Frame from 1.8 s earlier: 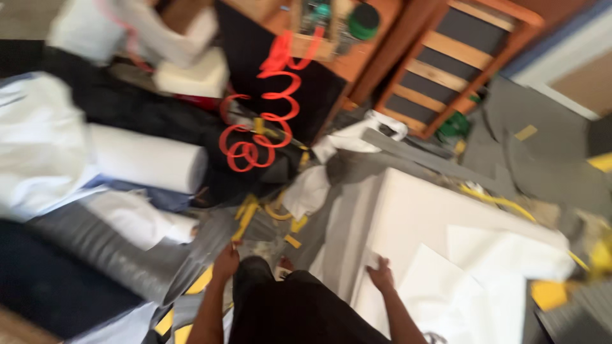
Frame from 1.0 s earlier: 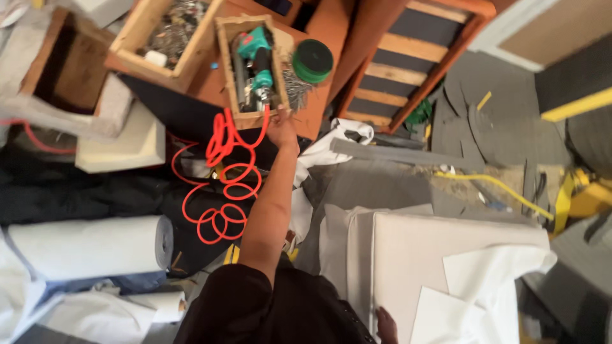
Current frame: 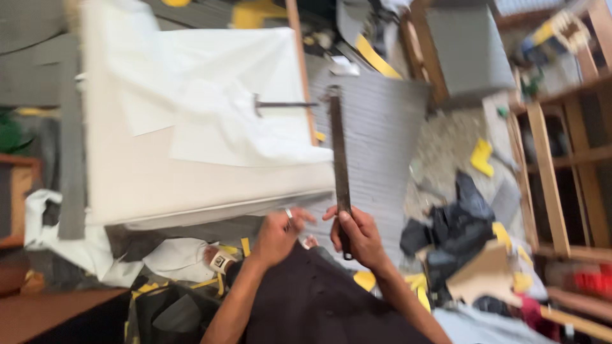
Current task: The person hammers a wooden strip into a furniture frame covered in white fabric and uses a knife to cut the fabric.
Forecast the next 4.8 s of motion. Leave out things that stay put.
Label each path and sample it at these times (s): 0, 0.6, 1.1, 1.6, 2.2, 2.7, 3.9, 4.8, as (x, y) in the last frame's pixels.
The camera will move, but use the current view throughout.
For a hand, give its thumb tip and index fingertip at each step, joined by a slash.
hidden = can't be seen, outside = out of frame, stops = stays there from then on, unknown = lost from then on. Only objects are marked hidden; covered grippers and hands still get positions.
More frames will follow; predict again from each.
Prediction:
metal hacksaw blade: (339, 172) (478, 141) (530, 13) outside outside (286, 18) (289, 30) (289, 28)
left hand: (305, 216)/(314, 221) (503, 118)/(497, 120) outside outside outside (278, 29)/(279, 32) (273, 31)/(271, 32) (273, 31)/(272, 33)
right hand: (342, 211)/(325, 214) (482, 191)/(461, 202) (523, 67)/(501, 83) outside outside (303, 11)/(305, 12) (307, 20)/(309, 19) (302, 19)/(303, 18)

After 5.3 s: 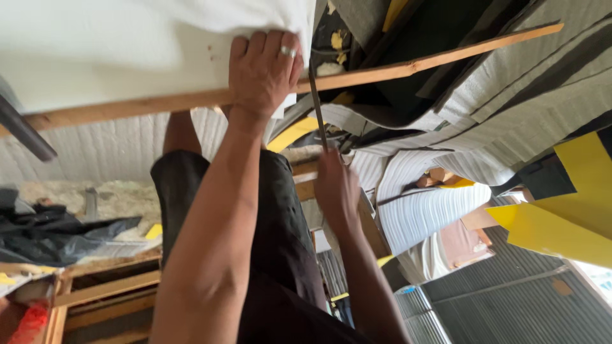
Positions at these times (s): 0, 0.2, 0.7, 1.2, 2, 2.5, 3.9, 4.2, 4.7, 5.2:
metal hacksaw blade: (318, 107) (318, 109) (312, 83) (314, 114) (314, 97) (314, 88) (313, 109) (309, 104) (314, 77) (314, 83)
left hand: (296, 46)/(290, 41) (297, 52)/(292, 44) (296, 54)/(291, 48) (294, 53)/(291, 44) (296, 60)/(293, 51) (295, 55)/(292, 45) (297, 51)/(291, 44) (295, 53)/(291, 42) (293, 58)/(291, 47) (295, 52)/(290, 44)
right hand: (321, 149)/(326, 144) (322, 150)/(322, 151) (315, 127)/(315, 124) (317, 152)/(320, 149) (316, 140)/(317, 141) (321, 142)/(325, 136) (311, 152)/(313, 154) (304, 148)/(309, 144) (304, 130)/(308, 126) (301, 135)/(303, 133)

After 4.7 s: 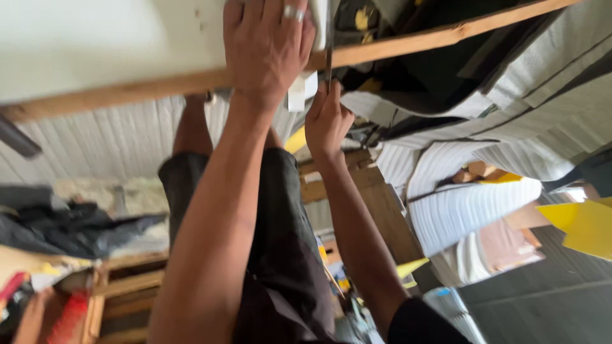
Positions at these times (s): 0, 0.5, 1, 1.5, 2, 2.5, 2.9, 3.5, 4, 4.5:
metal hacksaw blade: (329, 46) (330, 54) (325, 76) (333, 28) (326, 91) (331, 63) (330, 94) (337, 103) (336, 62) (336, 81)
left hand: (299, 10)/outside (300, 0)/outside (300, 4)/outside (293, 5)/outside outside (301, 7)/outside (300, 3)/outside outside stops
right hand: (317, 111)/(322, 107) (314, 118)/(316, 115) (311, 115)/(314, 109) (314, 119)/(315, 109) (324, 151)/(326, 149) (332, 109)/(335, 115) (329, 118)/(331, 129) (333, 126)/(340, 132) (336, 103)/(344, 120) (336, 127)/(342, 133)

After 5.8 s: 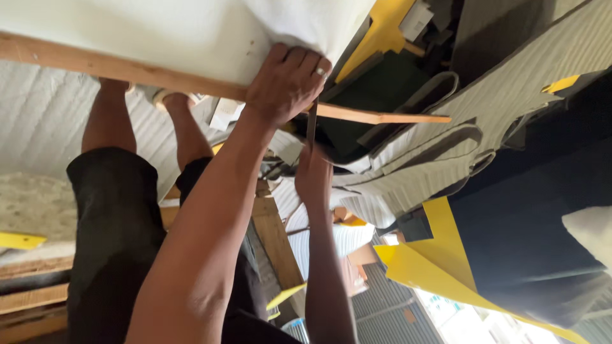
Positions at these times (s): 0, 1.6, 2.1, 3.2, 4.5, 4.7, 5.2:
metal hacksaw blade: (312, 124) (417, 163) (407, 156) (342, 177) (274, 139) (331, 110) (334, 75)
long thin wooden strip: (382, 118) (382, 118) (386, 133) (348, 71) (269, 30) (281, 27) (296, 11)
left hand: (320, 74)/(320, 63) (328, 72)/(327, 61) (330, 72)/(332, 67) (340, 118)/(331, 104) (291, 96)/(256, 99) (300, 97)/(266, 105) (301, 91)/(262, 89)
right hand: (306, 151)/(307, 153) (352, 174)/(346, 173) (380, 137)/(377, 128) (313, 204)/(299, 199) (251, 173)/(246, 171) (294, 141)/(283, 132) (307, 123)/(295, 113)

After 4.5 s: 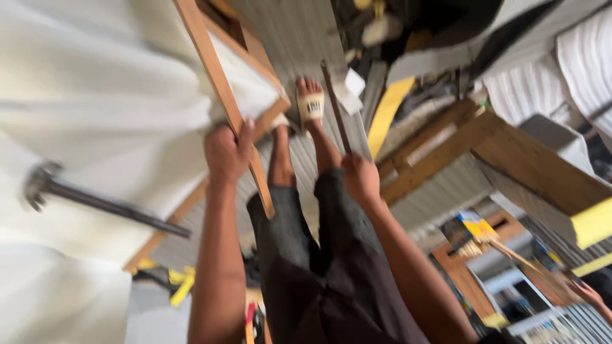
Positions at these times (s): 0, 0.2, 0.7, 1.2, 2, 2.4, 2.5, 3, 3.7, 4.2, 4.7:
metal hacksaw blade: (336, 110) (328, 47) (275, 39) (270, 54) outside hidden hidden outside hidden outside outside
long thin wooden strip: (218, 81) (217, 73) (208, 45) outside outside outside (189, 29) (144, 229) outside outside outside
left hand: (250, 114)/(240, 140) (251, 111)/(244, 138) (245, 107)/(236, 131) (243, 102)/(236, 130) (206, 57)/(198, 81) (58, 9)/(41, 6) outside (172, 168)/(172, 149) outside/(126, 4) outside (246, 110)/(245, 115)
right hand: (338, 156)/(337, 156) (318, 117)/(308, 117) (300, 101)/(291, 100) (306, 78)/(299, 77) outside unknown

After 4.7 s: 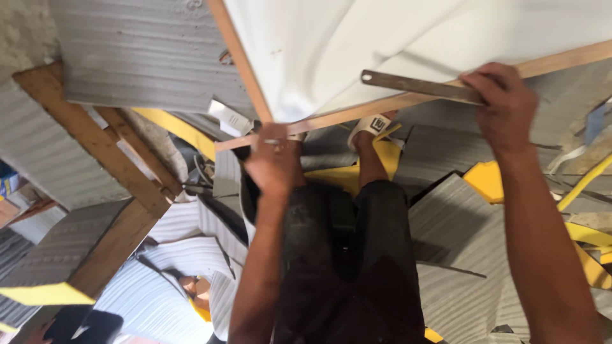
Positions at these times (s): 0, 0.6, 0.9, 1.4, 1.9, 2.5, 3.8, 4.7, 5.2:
metal hacksaw blade: (426, 88) (404, 131) (291, 117) (282, 110) (286, 113) (292, 123) (289, 113) (276, 111) (300, 114)
long thin wooden strip: (416, 97) (375, 108) (349, 111) (336, 114) (335, 111) (337, 116) (334, 110) (329, 109) (326, 114)
left hand: (292, 131)/(288, 127) (272, 133)/(268, 128) (271, 132)/(266, 136) (268, 134)/(266, 135) (268, 133)/(266, 134) (270, 137)/(267, 139) (271, 134)/(265, 137) (269, 131)/(263, 134) (271, 137)/(264, 139)
right hand: (480, 86)/(467, 79) (369, 154)/(369, 146) (289, 156)/(290, 154) (282, 139)/(285, 128) (287, 152)/(294, 138) (290, 160)/(297, 146) (289, 162)/(288, 145) (271, 153)/(277, 143) (298, 160)/(299, 151)

